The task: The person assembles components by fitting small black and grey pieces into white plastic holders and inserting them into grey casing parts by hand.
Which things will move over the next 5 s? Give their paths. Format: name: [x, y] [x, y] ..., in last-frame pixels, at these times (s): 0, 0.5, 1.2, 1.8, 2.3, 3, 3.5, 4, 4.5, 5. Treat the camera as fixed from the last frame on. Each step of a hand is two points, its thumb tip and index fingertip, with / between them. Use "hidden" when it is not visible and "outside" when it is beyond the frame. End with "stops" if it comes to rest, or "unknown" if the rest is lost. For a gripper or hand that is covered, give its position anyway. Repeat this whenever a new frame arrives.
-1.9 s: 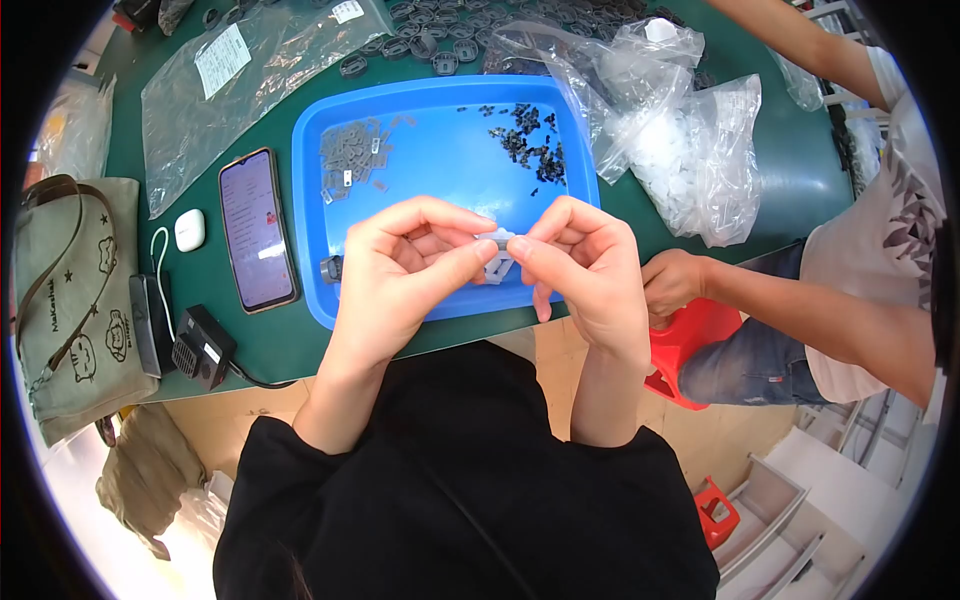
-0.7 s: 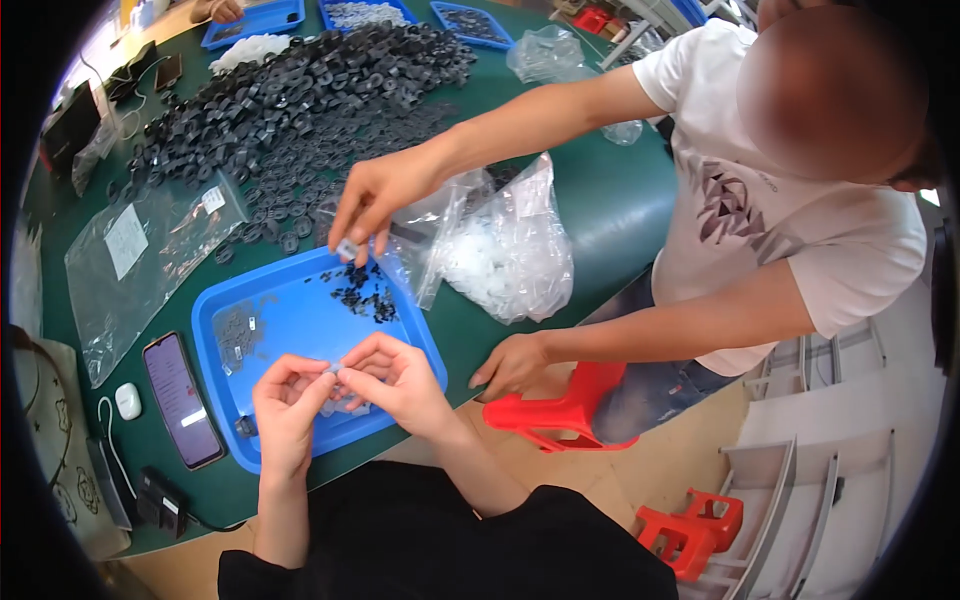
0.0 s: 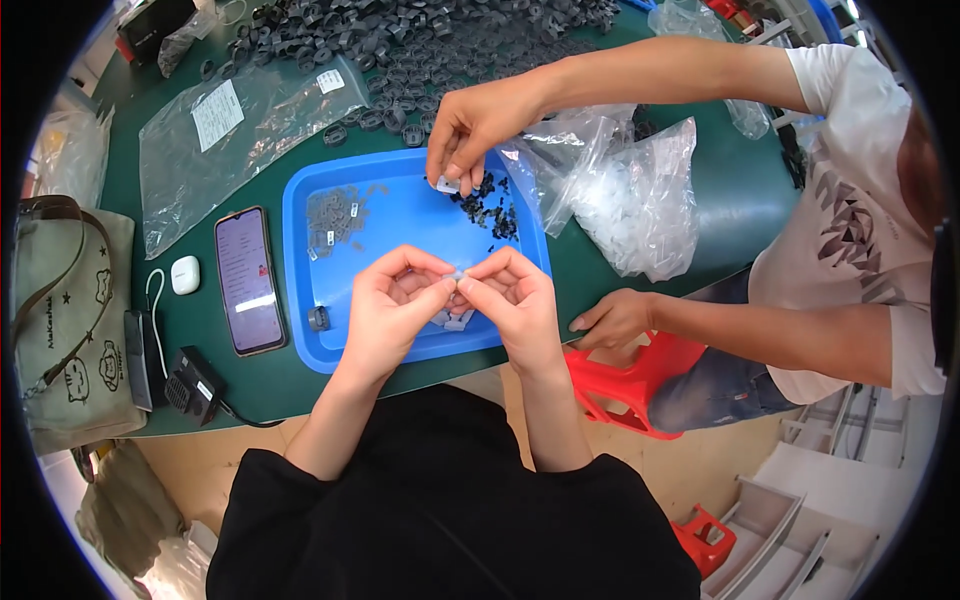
white plastic holder with black insert: [458, 276] [459, 260] [459, 257] [460, 262] [462, 263] [467, 270] [478, 297] [492, 330] [488, 311] [501, 321]
small flat grey plate: hidden hidden [461, 261] [481, 264] [500, 267] [500, 276] [519, 313] [530, 350] [505, 375] [522, 339]
left hand: [449, 283]/[447, 271] [448, 267]/[448, 257] [439, 260]/[449, 247] [437, 260]/[448, 246] [438, 261]/[447, 248] [441, 272]/[449, 254] [450, 303]/[454, 279] [475, 345]/[445, 326] [467, 315]/[429, 299] [486, 341]/[444, 319]
right hand: [465, 282]/[469, 276] [468, 274]/[471, 254] [474, 271]/[477, 255] [483, 274]/[488, 260] [506, 275]/[508, 254] [504, 289]/[513, 266] [507, 326]/[526, 298] [500, 365]/[536, 325] [496, 402]/[511, 382] [511, 354]/[537, 325]

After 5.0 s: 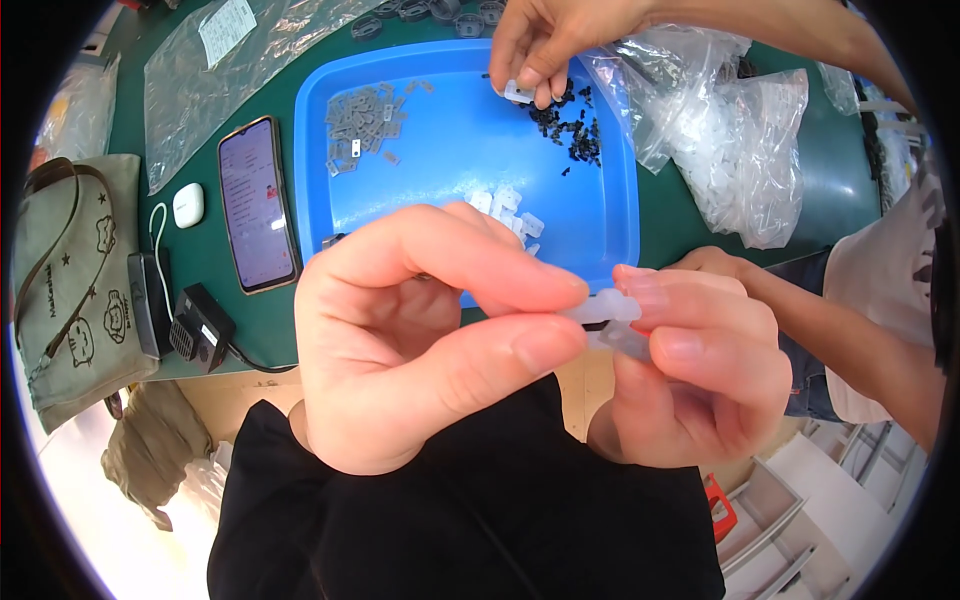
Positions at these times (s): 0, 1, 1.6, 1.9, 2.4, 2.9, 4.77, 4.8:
white plastic holder with black insert: [603, 312] [545, 226] [527, 219] [527, 220] [519, 200] [510, 190] [490, 192] [490, 187]
small flat grey plate: [627, 340] [552, 234] [531, 225] [528, 226] [519, 204] hidden hidden hidden
left hand: [578, 358]/[504, 299] [510, 229]/[525, 204] [506, 218]/[497, 192] [510, 227]/[502, 202] [504, 202]/[499, 183] [498, 195]/[488, 174] [480, 196]/[481, 174] [479, 195]/[481, 173]
right hand: [601, 356]/[660, 328] [561, 251]/[576, 227] [552, 241]/[567, 197] [541, 239]/[544, 201] [526, 213]/[536, 172] [513, 201]/[505, 201] [537, 208]/[508, 204] [546, 210]/[510, 206]

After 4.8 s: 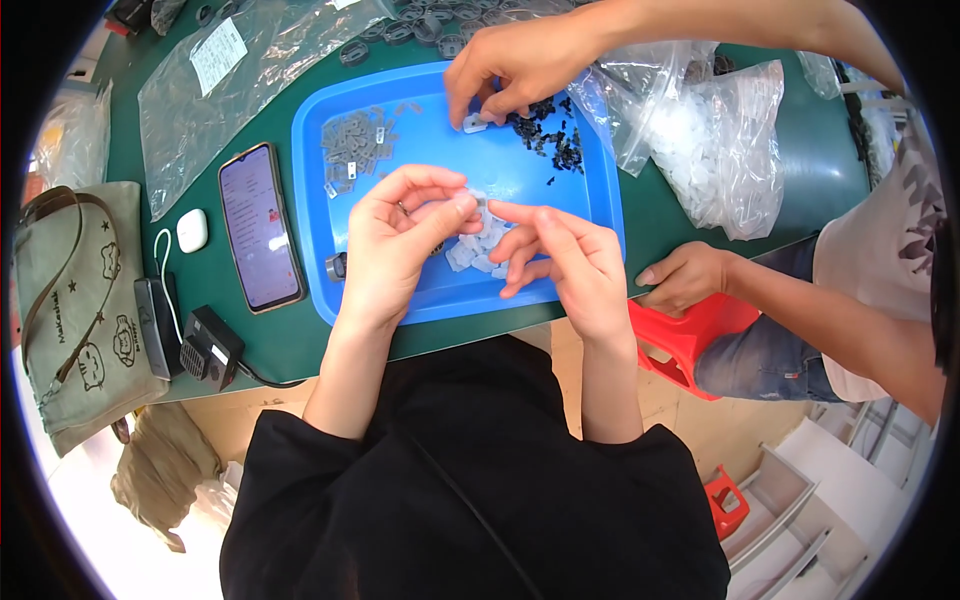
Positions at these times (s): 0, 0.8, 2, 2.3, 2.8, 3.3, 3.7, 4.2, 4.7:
white plastic holder with black insert: [477, 201] [444, 177] [664, 143] stops
left hand: [468, 209]/[469, 188] [431, 183]/[419, 166] [438, 294]/[452, 311] [455, 278]/[463, 281] [453, 271]/[453, 273] [454, 277]/[454, 275] [484, 293]/[483, 295] [475, 296]/[473, 304] [471, 294]/[473, 304]
right hand: [530, 218]/[497, 217] [584, 223]/[568, 216] [548, 267]/[540, 262] [541, 278]/[547, 266] [539, 273]/[548, 261] [544, 275]/[549, 266] [543, 278]/[545, 268] stops

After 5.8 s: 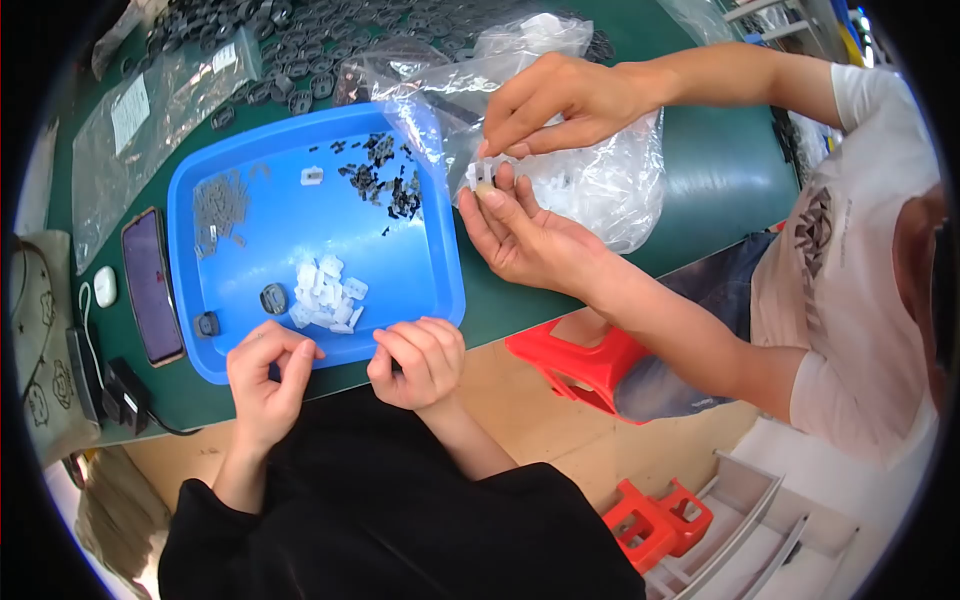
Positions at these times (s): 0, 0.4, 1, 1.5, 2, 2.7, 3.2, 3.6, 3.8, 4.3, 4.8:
white plastic holder with black insert: [482, 174] [482, 174] [482, 174] [482, 174] [482, 174] [482, 174] [482, 174] [482, 174] [482, 174] [310, 232] [317, 278]
small flat grey plate: [483, 172] [483, 172] [483, 172] [483, 172] [483, 172] [483, 172] [483, 172] [483, 172] [483, 172] [324, 232] [334, 276]
left hand: [305, 342]/[311, 354] [292, 338]/[307, 354] [276, 340]/[310, 361] [319, 344]/[321, 354] [588, 460]/[578, 435] [573, 468]/[571, 459] [328, 233]/[310, 229] [314, 243]/[292, 213] [322, 236]/[303, 207] [313, 244]/[305, 225] [309, 291]/[302, 268]

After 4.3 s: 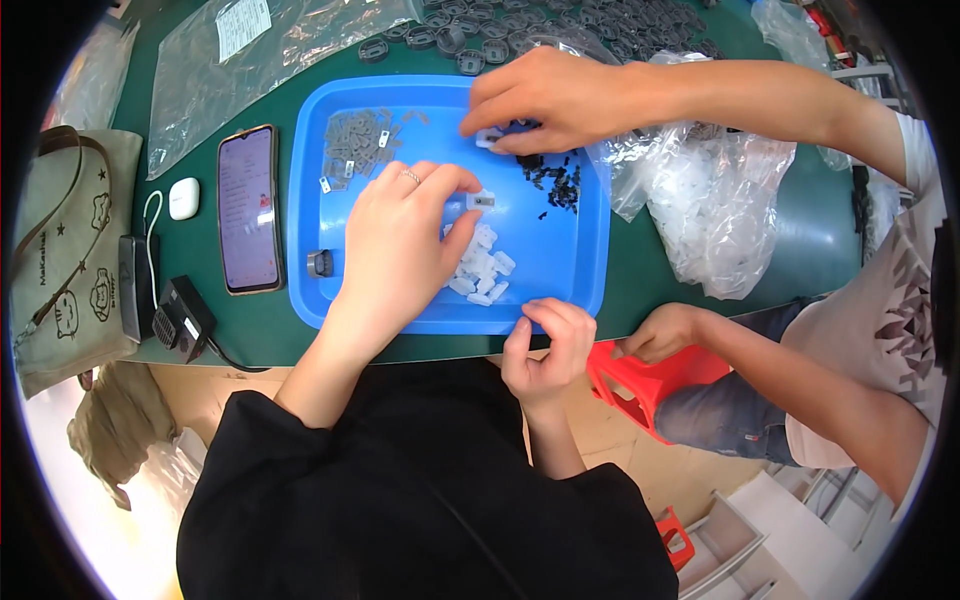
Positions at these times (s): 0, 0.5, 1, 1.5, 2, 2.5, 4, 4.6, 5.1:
white plastic holder with black insert: [482, 201] [485, 252] [492, 256] [490, 256] [475, 228] [333, 148] [432, 195] [470, 238] [480, 249]
small flat grey plate: [483, 201] [491, 250] [497, 255] [494, 255] [481, 228] [358, 146] [452, 198] [482, 240] [489, 250]
round dark grey casing: [413, 256] [413, 256] [413, 256] [413, 256] [413, 256] [413, 256] [476, 223] [492, 234] [487, 240]
left hand: [464, 210]/[465, 189] [468, 262]/[472, 238] [476, 271]/[486, 243] [480, 269]/[486, 243] [475, 240]/[474, 228] [349, 160]/[359, 143] [428, 201]/[436, 184] [451, 246]/[457, 231] [458, 245]/[461, 243]
right hand: [526, 318]/[532, 307] [500, 277]/[505, 238] [505, 267]/[510, 244] [501, 266]/[511, 251] [508, 260]/[503, 232] [544, 156]/[542, 131] [485, 251]/[501, 208] [502, 263]/[504, 214] [505, 266]/[499, 222]

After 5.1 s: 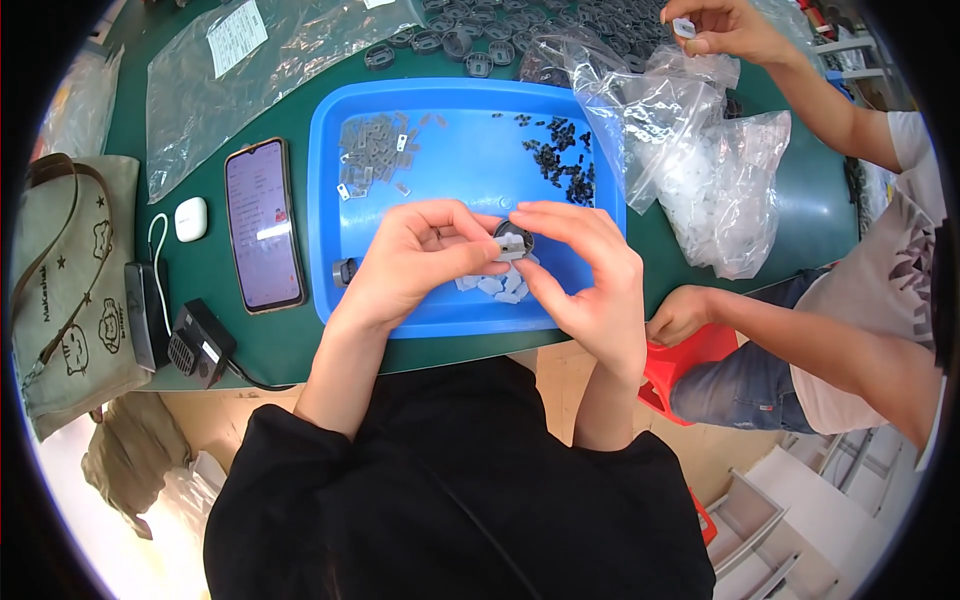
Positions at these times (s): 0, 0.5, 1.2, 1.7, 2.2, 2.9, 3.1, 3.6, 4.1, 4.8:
white plastic holder with black insert: [510, 246] [511, 247] [547, 231] [551, 235] [551, 245] [558, 256] [551, 265] [551, 268] [552, 271] [535, 178]
small flat grey plate: [511, 247] [513, 248] [549, 232] [550, 238] [550, 248] hidden hidden hidden hidden hidden
round dark grey casing: [514, 237] [510, 238] [516, 239] [516, 243] [520, 253] [510, 249] [514, 251] [510, 258] [506, 255] [504, 227]
left hand: [486, 244]/[488, 242] [491, 247]/[488, 243] [497, 262]/[506, 210] [504, 269]/[520, 219] [505, 276]/[523, 226] [499, 278]/[503, 221] [503, 281]/[503, 222] [513, 282]/[510, 227] [510, 280]/[499, 227] [496, 254]/[490, 204]
right hand: [531, 260]/[525, 219] [520, 265]/[517, 228] [540, 241]/[553, 212] [545, 254]/[554, 217] [541, 266]/[549, 224] [546, 268]/[570, 252] [540, 278]/[562, 266] [538, 294]/[544, 284] [541, 280]/[557, 276] [539, 254]/[548, 242]

